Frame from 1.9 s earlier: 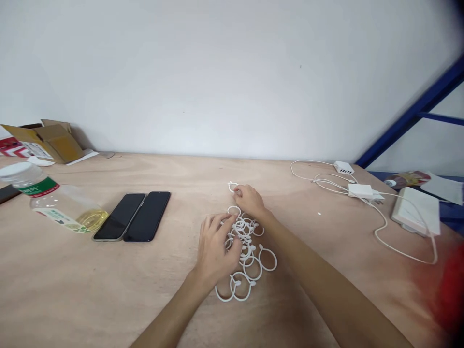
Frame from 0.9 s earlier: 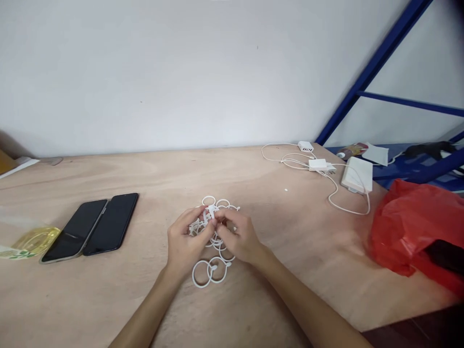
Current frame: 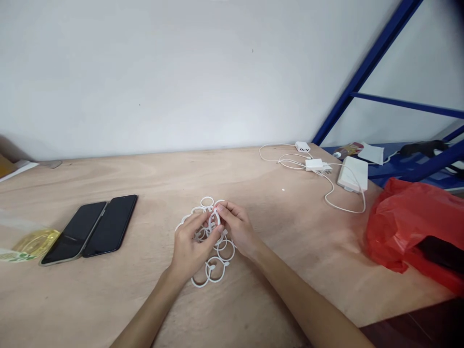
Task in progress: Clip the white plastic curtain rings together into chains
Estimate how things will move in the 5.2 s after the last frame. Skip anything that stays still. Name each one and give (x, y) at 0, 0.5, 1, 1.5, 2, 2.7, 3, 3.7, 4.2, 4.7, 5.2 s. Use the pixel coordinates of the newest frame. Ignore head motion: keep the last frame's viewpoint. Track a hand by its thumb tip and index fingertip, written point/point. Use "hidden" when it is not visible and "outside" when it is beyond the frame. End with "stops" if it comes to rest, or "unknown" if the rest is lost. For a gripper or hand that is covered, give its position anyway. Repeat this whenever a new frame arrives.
bunch of white curtain rings: (210, 240) (210, 240) (210, 240) (210, 240) (210, 240) (212, 231) (227, 211) (238, 188) (233, 188) stops
white plastic curtain ring: (215, 270) (215, 270) (215, 270) (215, 270) (215, 270) (224, 261) (242, 243) (242, 236) (218, 204) (208, 235) (207, 228)
white plastic curtain ring: (242, 237) (242, 237) (242, 237) (242, 237) (242, 237) (242, 237) (242, 237) (252, 223) hidden hidden hidden
left hand: (219, 225)/(217, 215) (218, 225)/(216, 211) (191, 245)/(193, 221) (173, 282)/(166, 246) (175, 283)/(167, 247) (207, 262)/(185, 217) (229, 231)/(205, 196) (237, 201)/(218, 176) (204, 218)/(207, 207) (211, 221)/(207, 236) (203, 216)/(199, 231)
right hand: (217, 205)/(214, 213) (219, 204)/(219, 215) (232, 216)/(225, 216) (252, 258)/(256, 224) (251, 257)/(256, 223) (251, 255)/(256, 223) (251, 256)/(256, 223) (252, 260)/(238, 244) (230, 208)/(227, 211) (212, 221)/(217, 234) (215, 218)/(214, 226)

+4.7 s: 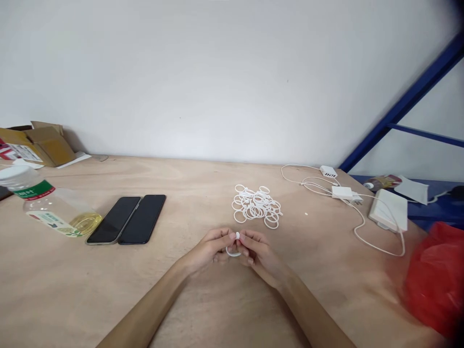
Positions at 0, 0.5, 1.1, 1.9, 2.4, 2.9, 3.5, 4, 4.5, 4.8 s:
white plastic curtain ring: (233, 246) (234, 239) (206, 217) stops
white plastic curtain ring: hidden hidden (237, 232) (235, 243) (238, 238) (210, 221) stops
white plastic curtain ring: hidden hidden hidden (248, 219) (248, 219) (247, 221) (241, 241) (240, 237) (232, 245) (235, 242)
left hand: (237, 232)/(231, 247) (231, 227)/(224, 240) (215, 223)/(218, 216) (235, 232)/(232, 244) (230, 230)/(225, 240) (212, 225)/(218, 217) (232, 233)/(239, 230) (239, 245)/(239, 246) (235, 234)/(231, 249) (236, 231)/(229, 248)
right hand: (238, 233)/(240, 247) (241, 231)/(238, 239) (237, 237)/(231, 236) (238, 232)/(237, 247) (248, 231)/(252, 244) (249, 229)/(245, 222) (237, 230)/(235, 237) (237, 233)/(236, 238) (241, 237)/(240, 244) (240, 232)/(244, 246)

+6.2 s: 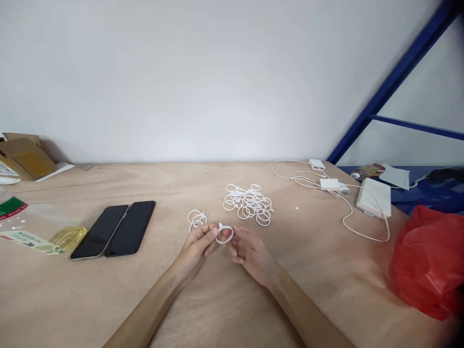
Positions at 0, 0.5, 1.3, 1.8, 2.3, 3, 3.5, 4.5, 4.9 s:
white plastic curtain ring: (225, 234) (225, 246) (213, 231) (205, 223) (205, 223) hidden hidden hidden hidden
white plastic curtain ring: hidden hidden (247, 214) (234, 220) (226, 246) (226, 235) (213, 231) stops
white plastic curtain ring: hidden hidden hidden hidden hidden (252, 212) (245, 224) (226, 247) (226, 250)
left hand: (220, 226)/(220, 237) (226, 235)/(221, 247) (217, 233)/(218, 235) (214, 228)/(217, 222) (225, 236)/(223, 250) (219, 231)/(217, 245) (209, 236)/(216, 228) (224, 240)/(223, 253) (217, 242)/(211, 253)
right hand: (233, 228)/(228, 237) (227, 235)/(231, 250) (239, 229)/(236, 216) (237, 226)/(233, 227) (230, 229)/(227, 245) (234, 230)/(230, 234) (243, 228)/(242, 230) (232, 242)/(238, 254) (232, 252)/(245, 260)

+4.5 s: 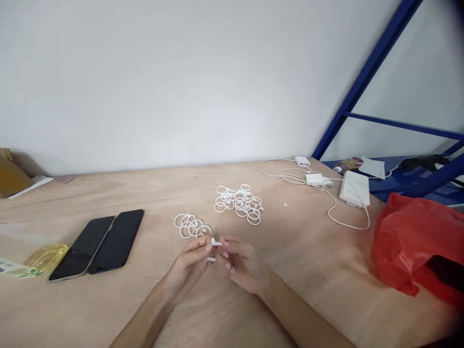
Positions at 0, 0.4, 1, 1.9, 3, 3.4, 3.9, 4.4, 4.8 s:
white plastic curtain ring: (215, 250) (215, 253) (204, 233) (203, 232) hidden hidden hidden hidden hidden
white plastic curtain ring: (253, 217) (253, 217) (254, 216) (216, 246) (211, 236) (204, 233) hidden hidden hidden
white plastic curtain ring: hidden hidden hidden (254, 218) (254, 218) (254, 218) (218, 235) (219, 248) (218, 257)
left hand: (213, 243)/(213, 256) (207, 245)/(201, 258) (207, 241)/(206, 244) (213, 233)/(219, 245) (213, 239)/(214, 244) (202, 239)/(207, 232) (212, 237)/(218, 245) (217, 240)/(216, 254) (220, 250)/(218, 263)
right hand: (221, 244)/(228, 256) (222, 254)/(235, 261) (250, 220)/(248, 214) (222, 234)/(224, 241) (229, 226)/(228, 230) (252, 222)/(251, 223) (228, 233)/(227, 236) (224, 229)/(221, 251) (220, 245)/(232, 260)

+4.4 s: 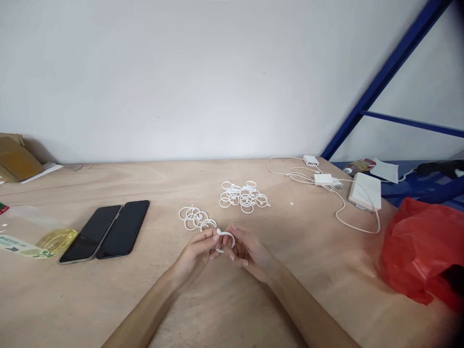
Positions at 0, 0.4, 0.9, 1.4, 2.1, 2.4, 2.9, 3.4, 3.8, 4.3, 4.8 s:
white plastic curtain ring: (225, 242) (225, 251) (228, 238) (212, 234) hidden hidden hidden hidden hidden hidden hidden
white plastic curtain ring: hidden hidden hidden (246, 216) (225, 239) (226, 242) (226, 239) (208, 231) hidden hidden hidden
white plastic curtain ring: hidden hidden hidden hidden (226, 216) (226, 216) (226, 216) (229, 216) (223, 224) (224, 244) (226, 235)
left hand: (223, 235)/(221, 248) (225, 244)/(222, 257) (224, 236)/(219, 252) (216, 241)/(218, 239) (217, 227)/(223, 236) (223, 230)/(225, 245) (217, 234)/(212, 243) (211, 234)/(215, 234) (216, 235)/(221, 224) (224, 234)/(218, 249) (220, 232)/(218, 245)
right hand: (230, 223)/(226, 245) (225, 239)/(237, 255) (233, 226)/(234, 238) (243, 223)/(241, 217) (226, 230)/(225, 235) (229, 225)/(229, 244) (237, 230)/(242, 245) (239, 222)/(236, 216) (233, 227)/(232, 229) (225, 227)/(229, 245) (239, 217)/(236, 229)

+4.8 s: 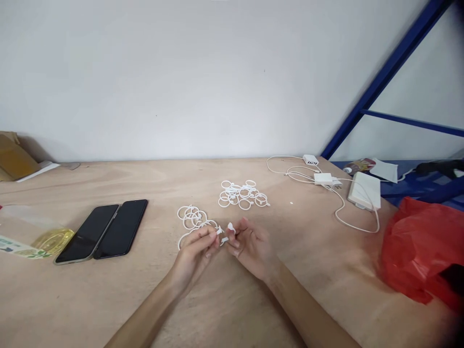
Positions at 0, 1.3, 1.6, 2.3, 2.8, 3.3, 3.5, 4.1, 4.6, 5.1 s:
white plastic curtain ring: (244, 204) (223, 237) (225, 248) (217, 232) (210, 231) hidden hidden hidden hidden hidden
white plastic curtain ring: hidden (261, 201) (261, 201) (261, 201) (256, 209) (230, 220) (232, 228) (226, 234) (223, 248) (219, 231)
left hand: (219, 232)/(217, 245) (218, 232)/(222, 242) (224, 239)/(221, 255) (217, 232)/(215, 245) (211, 233)/(212, 232) (222, 240)/(224, 245) (226, 245)/(231, 249) (219, 232)/(222, 234) (222, 237)/(218, 252) (218, 234)/(218, 242)
right hand: (239, 217)/(236, 229) (219, 244)/(222, 247) (227, 231)/(232, 248) (236, 224)/(233, 221) (254, 216)/(256, 213) (240, 213)/(238, 218) (236, 216)/(232, 227) (232, 228)/(232, 238) (227, 235)/(231, 250) (235, 224)/(233, 220)

